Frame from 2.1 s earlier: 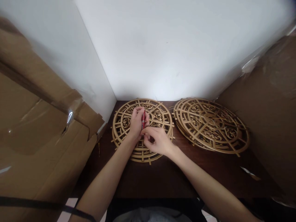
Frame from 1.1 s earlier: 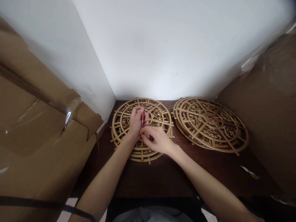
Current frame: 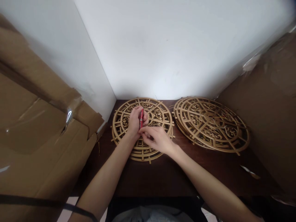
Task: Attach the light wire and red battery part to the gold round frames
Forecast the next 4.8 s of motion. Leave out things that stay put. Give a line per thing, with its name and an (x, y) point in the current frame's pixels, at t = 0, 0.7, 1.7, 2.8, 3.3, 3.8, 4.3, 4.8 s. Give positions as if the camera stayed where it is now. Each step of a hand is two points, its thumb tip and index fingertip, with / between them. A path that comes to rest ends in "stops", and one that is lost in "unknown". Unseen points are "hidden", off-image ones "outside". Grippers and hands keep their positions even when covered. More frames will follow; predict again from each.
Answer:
red cylindrical battery pack: (142, 120) (142, 120) (142, 120) (140, 121) (142, 122) (145, 124) (146, 124) (147, 127)
thin LED light wire: (140, 129) (140, 130) (140, 130) (149, 120) (158, 112) (153, 113) (156, 112) (161, 116)
left hand: (144, 107)/(142, 109) (144, 108)/(141, 109) (144, 108)/(142, 109) (141, 105)/(140, 113) (144, 108)/(142, 109) (151, 110)/(148, 110) (151, 111)/(150, 109) (154, 113)/(156, 111)
right hand: (144, 135)/(139, 134) (144, 135)/(138, 134) (143, 134)/(140, 135) (152, 123)/(150, 121) (168, 109)/(164, 108) (154, 116)/(153, 113) (160, 112)/(161, 124) (166, 110)/(165, 116)

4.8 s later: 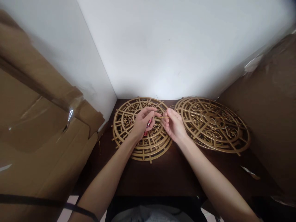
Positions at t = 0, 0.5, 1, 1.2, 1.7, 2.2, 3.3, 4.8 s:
red cylindrical battery pack: (148, 126) (147, 130) (144, 122) (140, 119) (136, 118) (136, 117) (133, 117) (122, 115)
thin LED light wire: (162, 115) (160, 115) (154, 118) (147, 119) (142, 120) (142, 118) (140, 120) (147, 118)
left hand: (156, 113)/(157, 111) (158, 113)/(158, 113) (150, 110)/(148, 108) (144, 108)/(142, 105) (137, 106)/(133, 103) (137, 107)/(134, 103) (133, 105)/(132, 103) (118, 105)/(118, 103)
right hand: (168, 109)/(167, 116) (167, 111)/(168, 110) (159, 122)/(156, 121) (154, 126)/(146, 126) (149, 130)/(141, 129) (145, 133)/(139, 122) (148, 131)/(139, 123) (153, 125)/(146, 118)

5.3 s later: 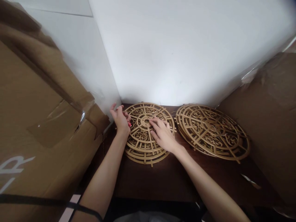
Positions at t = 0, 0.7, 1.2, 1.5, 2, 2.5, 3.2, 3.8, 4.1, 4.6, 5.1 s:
red cylindrical battery pack: (127, 120) (126, 118) (127, 117) (128, 116) (141, 123) (143, 126) (143, 118) (142, 115) (139, 114) (139, 114) (134, 115)
thin LED light wire: (149, 121) (152, 120) (149, 120) (151, 119) (154, 119) (157, 119) (153, 121) (152, 122) (151, 121) (150, 123) (147, 123)
left hand: (122, 106)/(116, 105) (124, 107)/(116, 104) (125, 106)/(124, 105) (125, 109)/(126, 105) (148, 114)/(149, 110) (154, 120)/(154, 115) (148, 117)/(149, 111) (148, 119)/(150, 118) (147, 118)/(146, 119) (146, 119)/(145, 119) (140, 117)/(139, 119)
right hand: (153, 131)/(148, 122) (154, 128)/(150, 119) (154, 130)/(148, 121) (154, 128)/(150, 119) (160, 123)/(153, 122) (161, 122)/(157, 122) (159, 124)/(154, 124) (158, 126)/(153, 126) stops

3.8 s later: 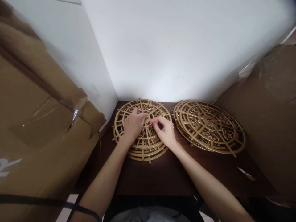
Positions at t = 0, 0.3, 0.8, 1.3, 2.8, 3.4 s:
red cylindrical battery pack: (139, 113) (136, 111) (136, 112) (131, 113) stops
thin LED light wire: (149, 119) (148, 119) (147, 120) (144, 120) (141, 121) (141, 120)
left hand: (145, 117)/(147, 116) (144, 116)/(143, 116) (144, 116)/(142, 117) (137, 115)/(136, 116) (132, 116)/(133, 115) (130, 116)/(134, 114)

